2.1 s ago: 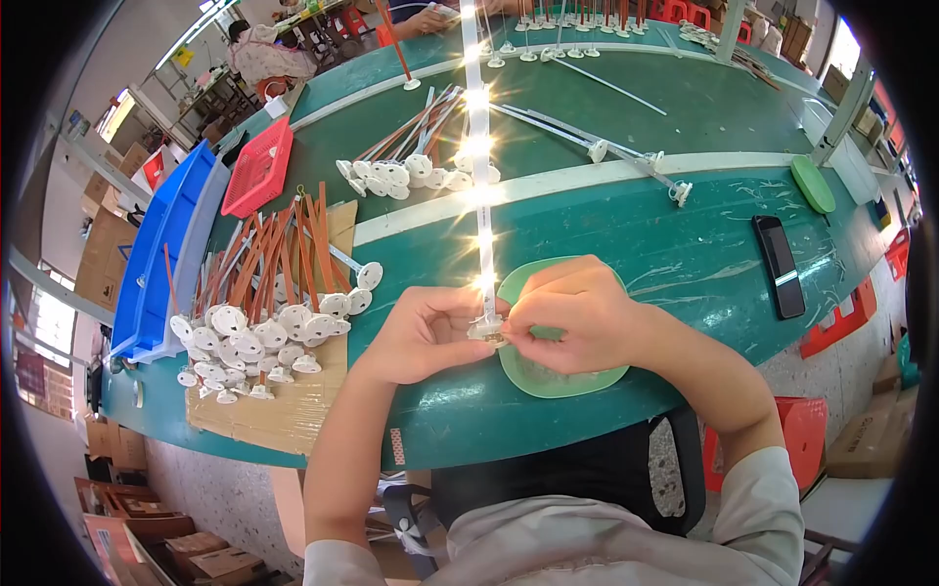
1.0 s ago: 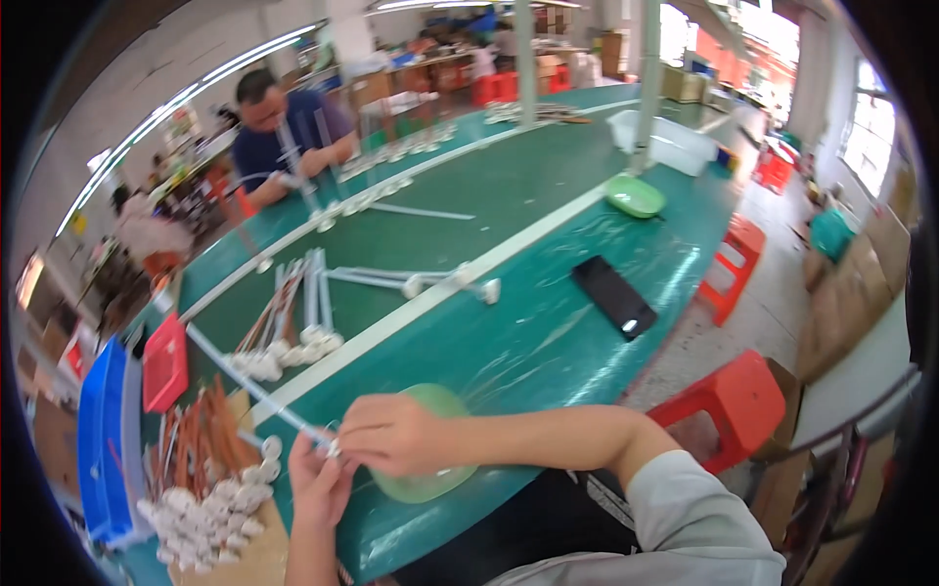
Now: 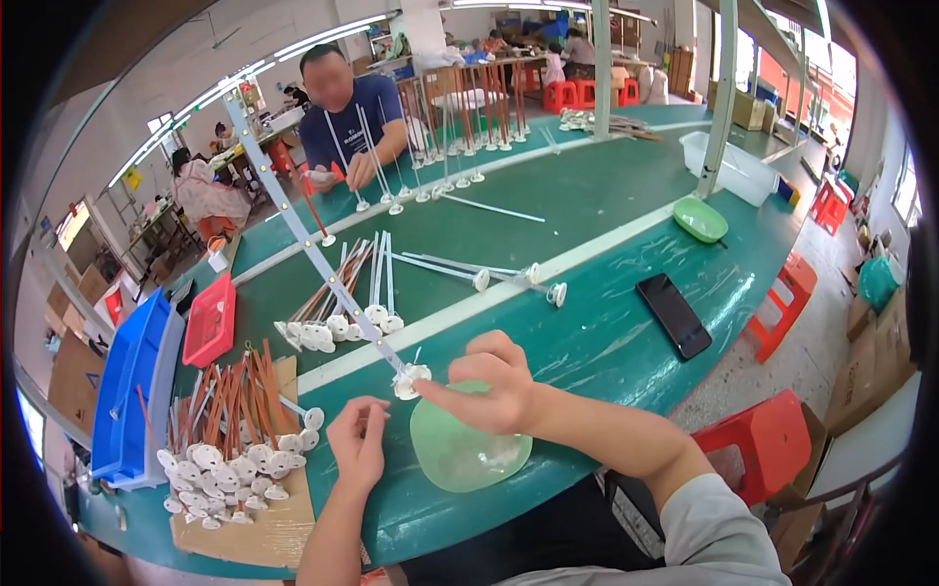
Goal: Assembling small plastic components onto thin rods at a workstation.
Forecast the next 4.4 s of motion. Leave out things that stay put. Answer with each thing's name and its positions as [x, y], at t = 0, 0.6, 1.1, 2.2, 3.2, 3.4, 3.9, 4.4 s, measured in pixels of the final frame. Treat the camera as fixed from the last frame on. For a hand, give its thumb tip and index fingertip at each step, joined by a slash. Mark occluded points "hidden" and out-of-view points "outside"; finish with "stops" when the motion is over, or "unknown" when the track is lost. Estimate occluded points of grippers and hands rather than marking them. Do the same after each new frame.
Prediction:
LED strip with white round base: [305, 242] [347, 212] [346, 219] [369, 276] [653, 186] [637, 182] [505, 227] [163, 374]
left hand: [376, 406]/[382, 404] [414, 418]/[408, 421] [418, 420]/[412, 423] [370, 400]/[347, 369] [360, 398]/[346, 370] [365, 398]/[352, 372] [391, 390]/[366, 354] [155, 365]/[164, 374]
right hand: [441, 391]/[425, 390] [456, 380]/[435, 376] [446, 370]/[435, 374] [347, 340]/[351, 338] [627, 207]/[629, 216] [613, 205]/[613, 213] [472, 276]/[480, 280] [358, 358]/[341, 331]

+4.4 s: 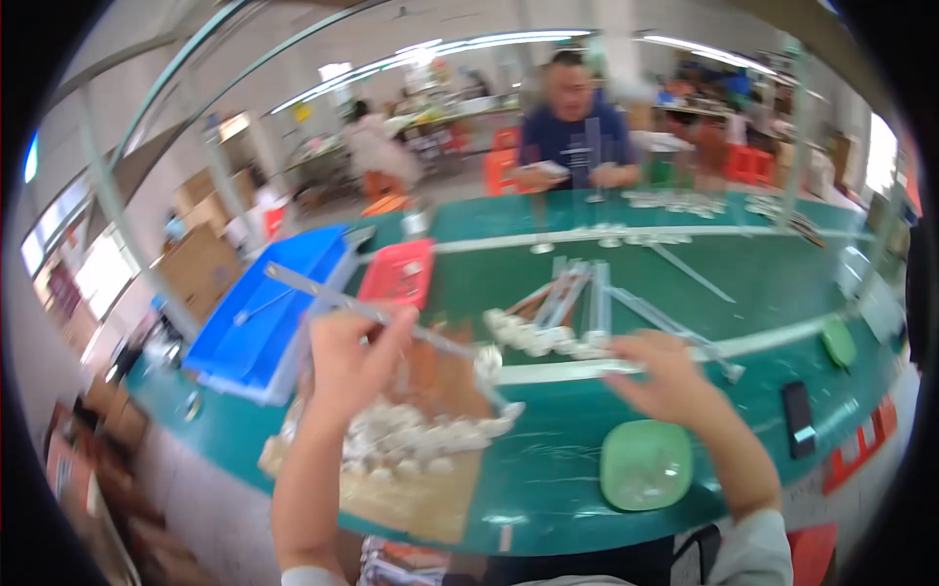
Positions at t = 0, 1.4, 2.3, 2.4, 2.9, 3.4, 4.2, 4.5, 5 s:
LED strip with white round base: [381, 316] [225, 363] [243, 354] stops
LED strip with white round base: [606, 300] [606, 300] [613, 302] [612, 290] [617, 322] [616, 345] [618, 353] [577, 353] [585, 347]
left hand: [403, 312]/[406, 324] [268, 440]/[261, 444] [620, 402]/[612, 409] [615, 401]/[611, 404] [620, 425]/[629, 405] [628, 448]/[631, 426] [629, 436]/[627, 424] [611, 418]/[603, 410] [618, 430]/[611, 413]
right hand: [611, 376]/[613, 351] [776, 441]/[776, 442] [600, 323]/[611, 329] [607, 317]/[613, 325] [642, 399]/[646, 388] [649, 437]/[657, 435] [648, 433]/[652, 428] [642, 457]/[641, 450] [644, 462]/[635, 460]

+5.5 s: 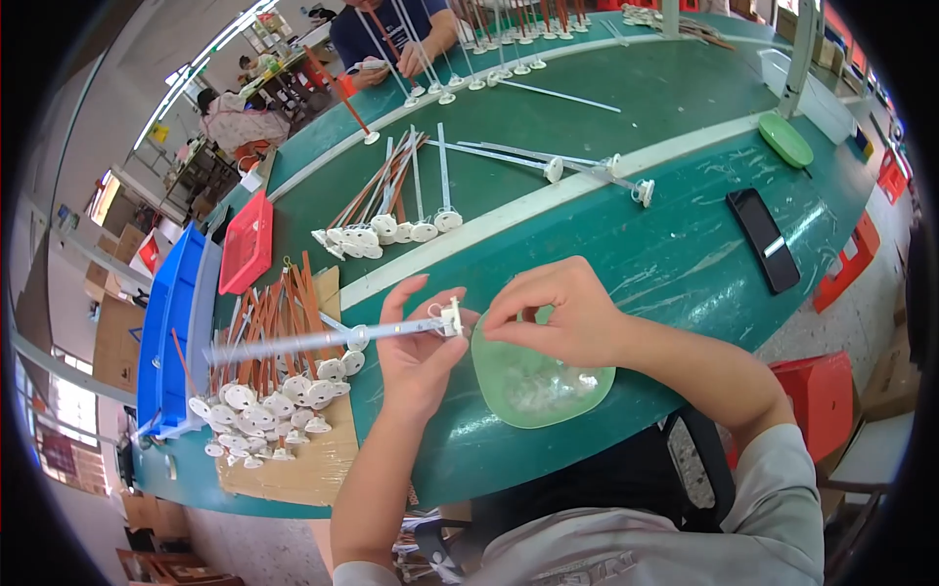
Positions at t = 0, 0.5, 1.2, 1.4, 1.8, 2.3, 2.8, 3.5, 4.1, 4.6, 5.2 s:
LED strip with white round base: [335, 338] [364, 350] [369, 322] [371, 325] [371, 304] [167, 292] [212, 360] hidden hidden hidden hidden
LED strip with white round base: [445, 171] [445, 171] [445, 171] [445, 171] [445, 171] [445, 171] [445, 171] [445, 171] [416, 127] [396, 171] [369, 255]
left hand: [464, 341]/[422, 277] [456, 356]/[438, 301] [454, 374]/[445, 316] [457, 365]/[446, 314] [471, 337]/[464, 295] [210, 348]/[207, 354] [220, 369]/[205, 371] [473, 283]/[473, 286] [464, 285]/[446, 260] [494, 330]/[481, 280] [520, 388]/[495, 336]
right hand: [498, 337]/[494, 332] [493, 340]/[489, 334] [491, 357]/[484, 348] [492, 355]/[490, 343] [497, 333]/[488, 323] [505, 307]/[504, 294] [504, 322]/[490, 291] [490, 219]/[496, 208] [453, 173]/[470, 181] [492, 272]/[497, 257] [522, 361]/[526, 346]

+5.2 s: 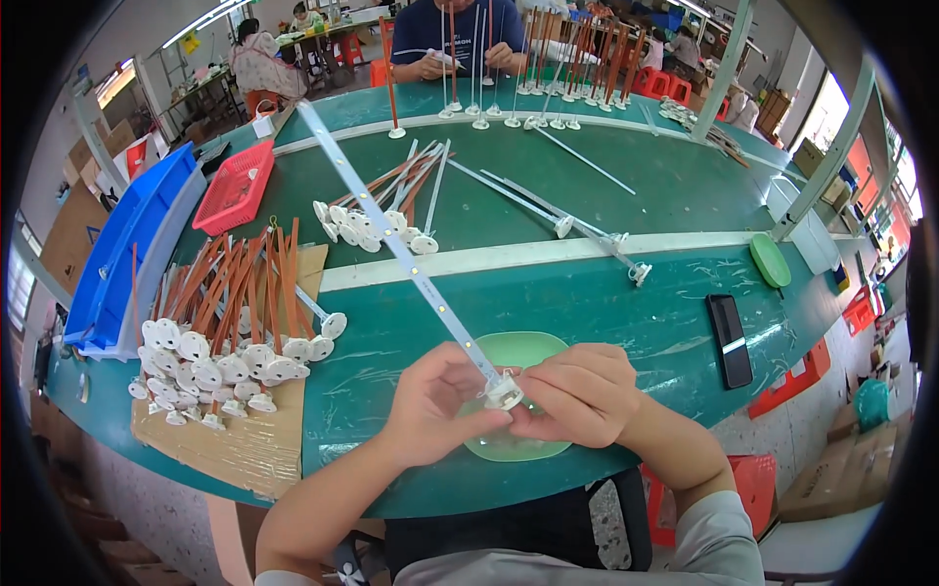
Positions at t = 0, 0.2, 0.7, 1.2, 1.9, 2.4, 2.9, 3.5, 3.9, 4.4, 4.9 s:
LED strip with white round base: [399, 249] [395, 248] [344, 239] [358, 246] [339, 337] [340, 332] [337, 327] [348, 330] [362, 354] [385, 328] [395, 323]
left hand: [500, 420]/[491, 366] [493, 419]/[486, 366] [487, 407]/[473, 354] [483, 404]/[466, 354] [470, 393]/[436, 332] [472, 394]/[443, 335] [465, 390]/[431, 319] [458, 388]/[424, 316] [458, 403]/[422, 326] [458, 401]/[436, 334] [461, 403]/[456, 347]
right hand: [512, 395]/[525, 382] [516, 394]/[522, 382] [518, 361]/[520, 353] [527, 401]/[517, 384] [500, 397]/[493, 386] [499, 404]/[490, 395] [497, 385]/[492, 381] [490, 380]/[490, 376] [488, 384]/[491, 383] [488, 399]/[486, 388] [492, 398]/[493, 392]

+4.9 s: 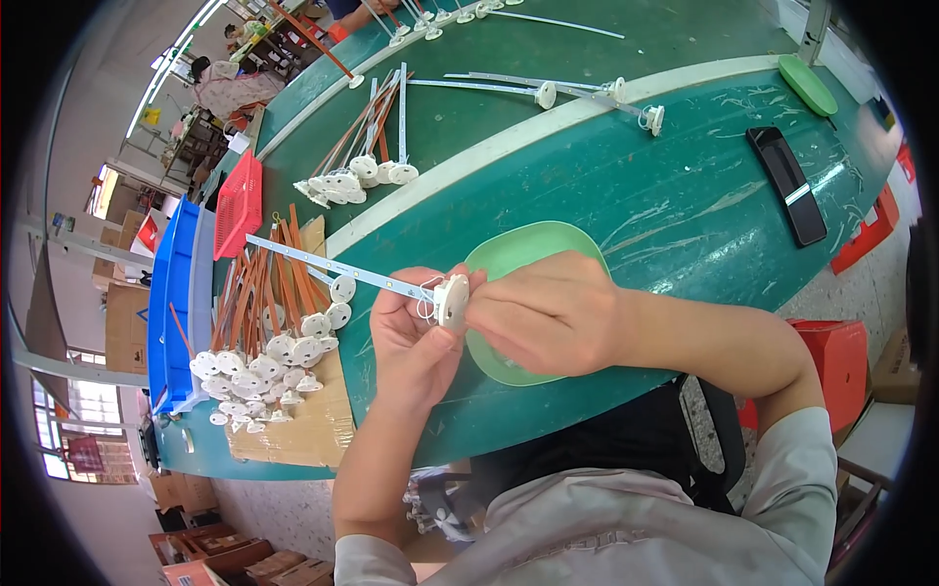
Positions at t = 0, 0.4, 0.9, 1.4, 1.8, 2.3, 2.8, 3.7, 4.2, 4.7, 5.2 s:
LED strip with white round base: [352, 272] [342, 255] [302, 201] [145, 323] [199, 356] hidden hidden hidden hidden hidden hidden
LED strip with white round base: [402, 117] [402, 117] [402, 117] [402, 117] [402, 117] [402, 117] [402, 117] [401, 153] [443, 216] [394, 187] [395, 191]
left hand: [447, 334]/[435, 271] [450, 327]/[435, 265] [475, 336]/[466, 282] [173, 363]/[172, 361] [217, 376]/[213, 373] [435, 260]/[436, 286] [457, 229]/[451, 250] [406, 231]/[454, 245] [457, 276]/[474, 244] [470, 309]/[474, 265] [471, 318]/[477, 269]
right hand: [491, 316]/[478, 311] [497, 311]/[477, 302] [490, 324]/[490, 319] [490, 313]/[485, 308] [502, 315]/[497, 307] [487, 283]/[483, 277] [338, 167]/[341, 156] [401, 211]/[387, 197] [491, 261]/[478, 242] [487, 293]/[461, 287] [491, 294]/[471, 277]

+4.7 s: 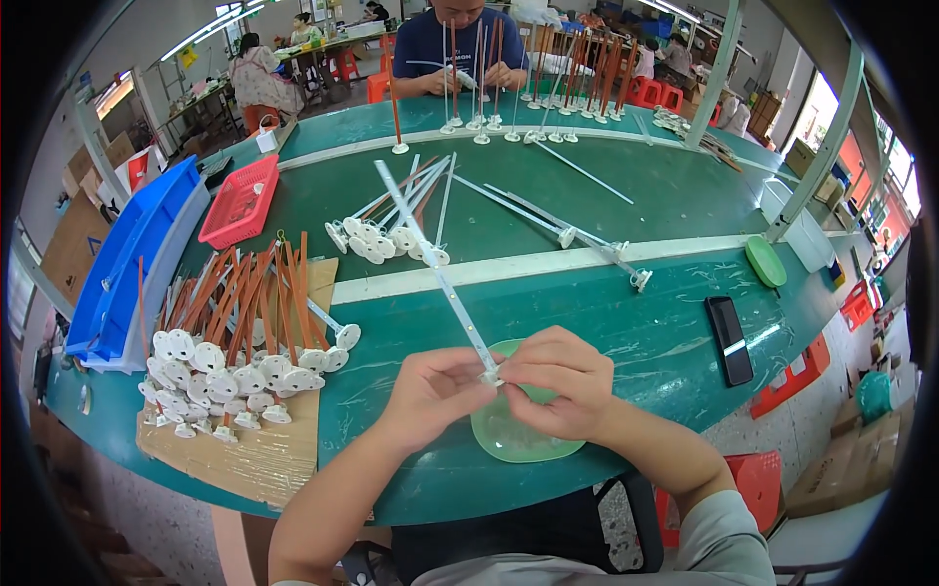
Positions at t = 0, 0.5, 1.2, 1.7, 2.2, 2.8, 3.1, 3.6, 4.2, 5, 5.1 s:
LED strip with white round base: [434, 268] [434, 272] [401, 245] [403, 220] [408, 242] [445, 276] [440, 272] [353, 239] [360, 234] [325, 259] [331, 260]
left hand: [486, 391]/[497, 357] [488, 398]/[498, 361] [479, 407]/[491, 358] [483, 405]/[492, 346] [480, 426]/[496, 368] [483, 442]/[500, 368] [480, 426]/[492, 355] [463, 362]/[448, 307] [471, 374]/[465, 323] [460, 370]/[444, 317] [463, 370]/[447, 317]
right hand: [508, 381]/[505, 370] [511, 383]/[513, 365] [509, 383]/[519, 364] [515, 387]/[499, 363] [514, 395]/[503, 376] [506, 402]/[496, 391] [500, 381]/[490, 378] [506, 392]/[491, 371] [507, 421]/[495, 404] [503, 373]/[491, 366] [503, 374]/[488, 364]

